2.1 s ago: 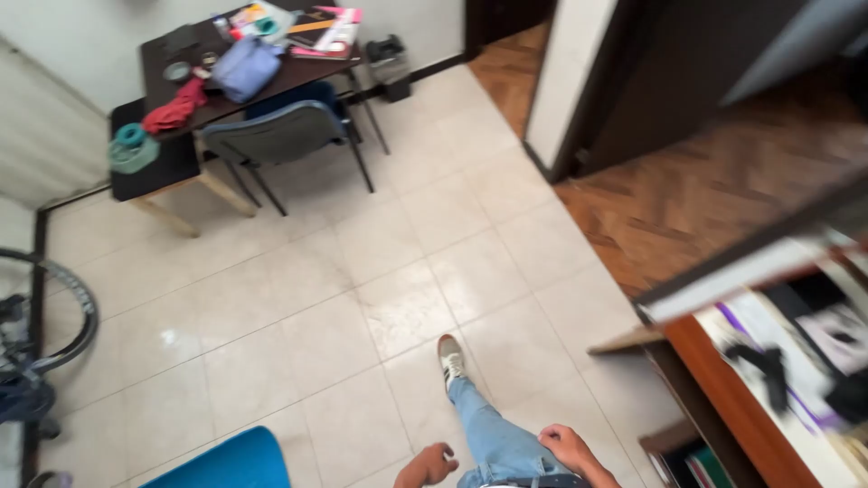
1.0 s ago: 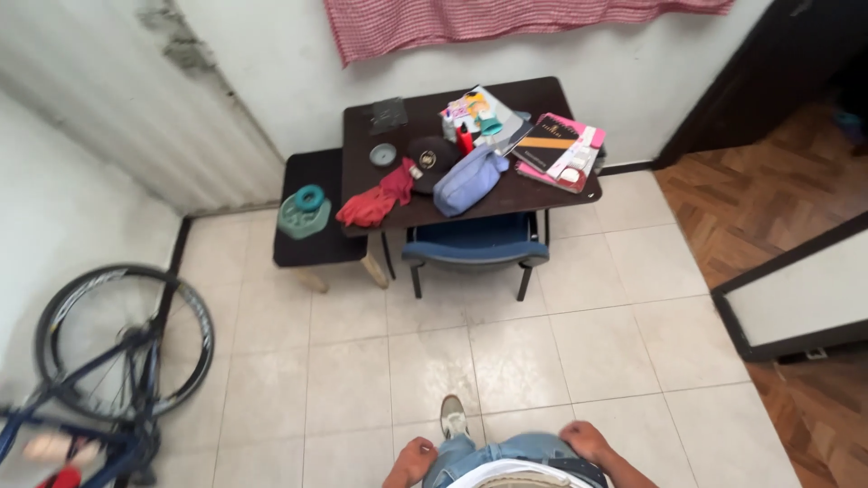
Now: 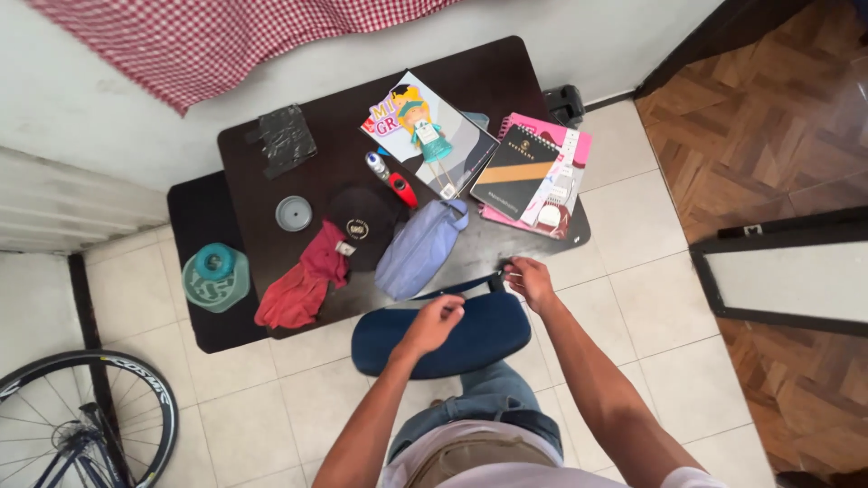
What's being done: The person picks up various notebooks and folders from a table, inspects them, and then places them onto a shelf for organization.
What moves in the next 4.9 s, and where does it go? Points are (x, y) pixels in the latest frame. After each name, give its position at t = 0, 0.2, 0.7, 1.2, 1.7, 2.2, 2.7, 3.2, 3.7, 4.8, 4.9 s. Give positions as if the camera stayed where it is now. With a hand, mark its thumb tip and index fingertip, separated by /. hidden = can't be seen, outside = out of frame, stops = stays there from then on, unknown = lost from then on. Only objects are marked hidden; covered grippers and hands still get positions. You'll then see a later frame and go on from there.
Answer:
black spiral notepad with gold stripe: (515, 172) (515, 172) (514, 173) (411, 243) (224, 420) (190, 403) (197, 333) (192, 318) (164, 317) (138, 284) (135, 292)
maroon cloth: (325, 253) (325, 253) (325, 253) (325, 253) (325, 253) (325, 253) (349, 244) (140, 274) (84, 306) (87, 324) (86, 301)
left hand: (461, 310)/(463, 300) (464, 281)/(464, 275) (454, 286)/(455, 281) (355, 316)/(366, 296) (217, 453)/(199, 432) (169, 433)/(167, 417) (169, 354)/(175, 338) (147, 328)/(164, 310) (100, 325)/(123, 304) (74, 310)/(94, 288) (95, 325)/(115, 311)
right hand: (513, 258)/(510, 258) (514, 228)/(510, 229) (513, 209)/(513, 218) (441, 299)/(447, 303) (259, 486)/(258, 412) (332, 306)/(333, 301) (356, 259)/(378, 261) (169, 317)/(174, 299) (97, 341)/(72, 296) (105, 342)/(84, 300) (97, 325)/(96, 272)

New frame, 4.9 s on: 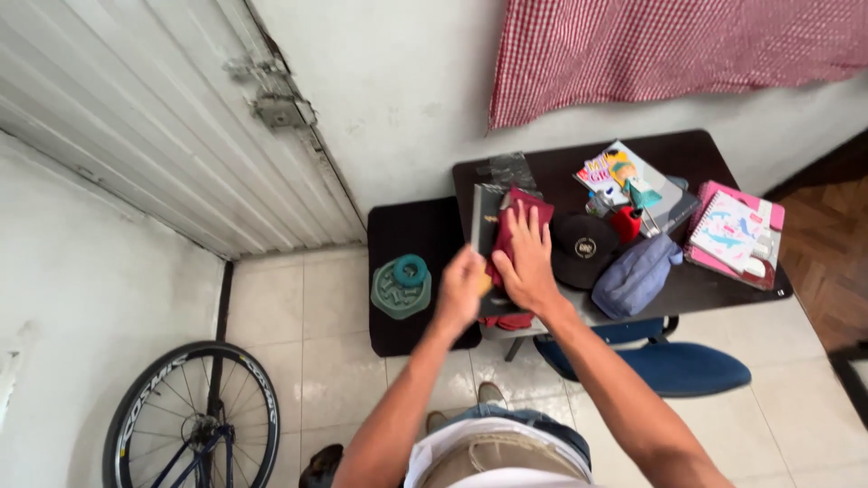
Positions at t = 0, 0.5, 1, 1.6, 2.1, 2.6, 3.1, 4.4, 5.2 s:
black spiral notepad with gold stripe: (488, 244) (517, 234) (522, 259) (496, 243) (494, 229) (480, 254) (504, 241) outside outside
maroon cloth: (523, 222) (564, 236) (574, 225) (523, 250) (512, 254) (535, 273) (536, 285) stops
left hand: (475, 258)/(484, 252) (504, 272)/(501, 240) (484, 254)/(504, 239) (465, 241)/(489, 241) (458, 238)/(475, 234) (447, 244)/(460, 240) (474, 229)/(486, 228) (604, 479)/(633, 474) outside
right hand: (494, 253)/(508, 210) (539, 217)/(546, 226) (556, 227)/(581, 203) (496, 294)/(491, 253) (473, 295)/(466, 258) (548, 268)/(535, 253) (543, 238)/(541, 225) outside/(669, 487) outside

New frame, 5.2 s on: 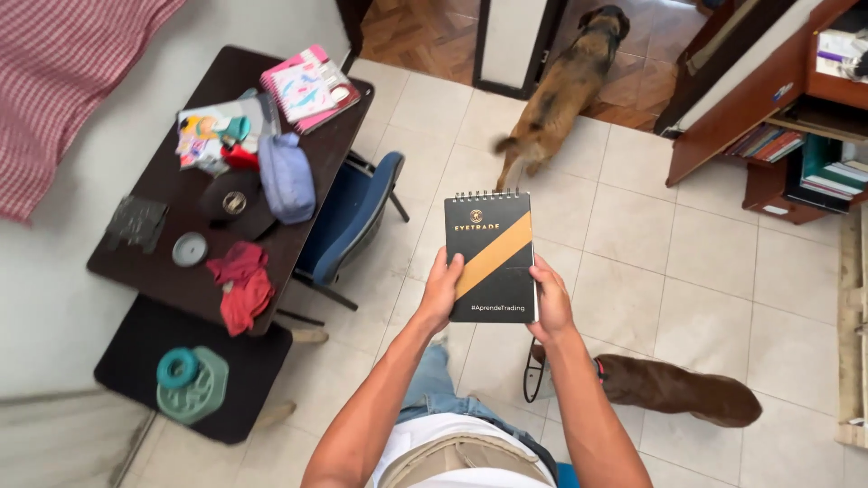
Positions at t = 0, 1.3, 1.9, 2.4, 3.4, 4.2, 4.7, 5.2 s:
black spiral notepad with gold stripe: (490, 258) (682, 113) outside outside outside outside outside outside
left hand: (459, 254)/(465, 241) (663, 95)/(666, 90) outside outside outside outside outside outside
right hand: (531, 266)/(516, 248) (714, 146)/(708, 143) outside outside outside outside outside outside

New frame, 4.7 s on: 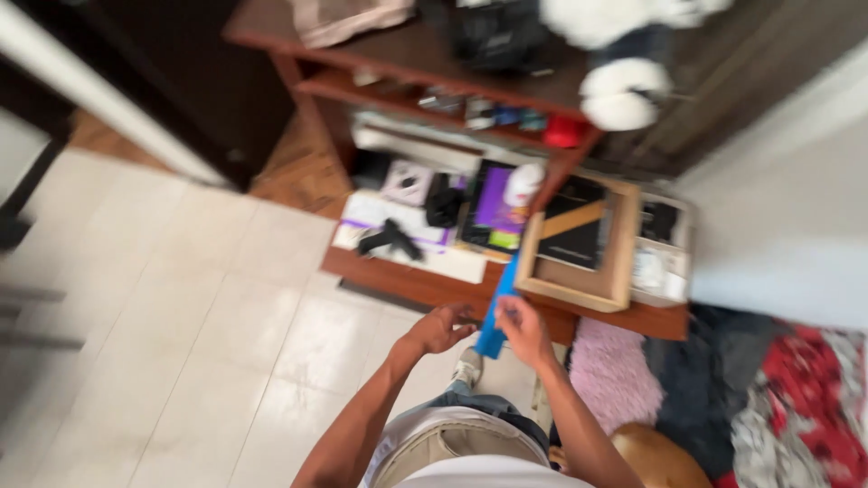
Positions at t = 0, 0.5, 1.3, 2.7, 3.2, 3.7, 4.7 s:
left hand: (477, 329)/(474, 313) (354, 466)/(351, 451) outside outside outside outside outside
right hand: (496, 310)/(496, 302) (381, 427)/(383, 410) (220, 441)/(226, 442) outside outside outside outside

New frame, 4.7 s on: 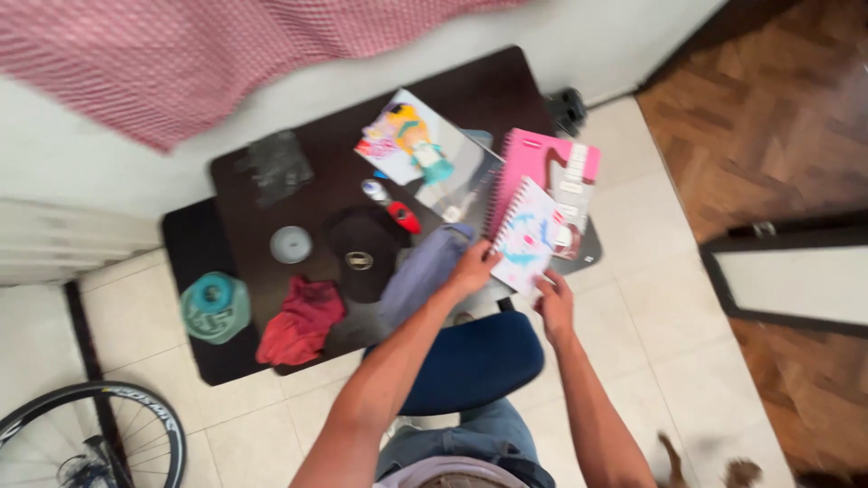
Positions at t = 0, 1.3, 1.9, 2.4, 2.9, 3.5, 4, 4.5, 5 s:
white spiral notebook with whales: (528, 236) (142, 451) (150, 349) (143, 328) (3, 339) outside outside outside outside
maroon cloth: (313, 302) (313, 302) (332, 280) (168, 256) (26, 318) outside outside outside (53, 395)
left hand: (500, 251)/(497, 253) (118, 479)/(121, 459) (130, 363)/(137, 351) (111, 340)/(115, 319) outside outside outside outside (5, 433)/outside
right hand: (536, 278)/(543, 271) (288, 342)/(293, 348) (334, 283)/(353, 278) (170, 284)/(175, 290) (33, 377)/outside outside outside outside outside

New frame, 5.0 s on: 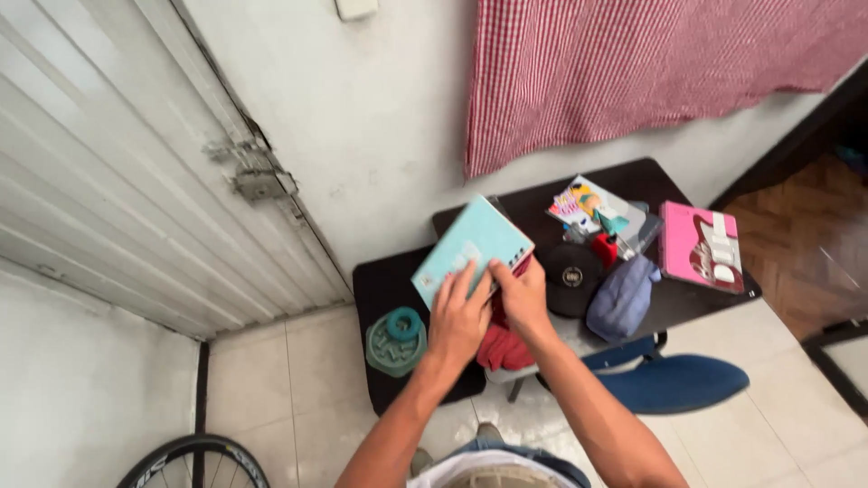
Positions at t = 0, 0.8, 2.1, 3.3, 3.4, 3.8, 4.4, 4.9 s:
white spiral notebook with whales: (472, 255) (515, 280) (512, 268) (521, 266) (518, 265) (528, 274) (508, 270) (465, 254)
maroon cloth: (513, 282) (564, 226) (508, 237) (594, 247) (592, 247) (521, 233) (514, 233) (511, 291)
left hand: (491, 299)/(491, 271) (485, 269)/(493, 255) (477, 258)/(484, 242) (479, 265)/(462, 233) (478, 263)/(485, 245) (488, 265)/(502, 254) (478, 256)/(490, 249) (445, 245)/(445, 240)
right hand: (491, 261)/(500, 255) (527, 249)/(527, 217) (480, 266)/(486, 223) (540, 241)/(564, 229) (539, 240)/(564, 226) (495, 263)/(502, 225) (483, 269)/(489, 231) (527, 307)/(509, 281)

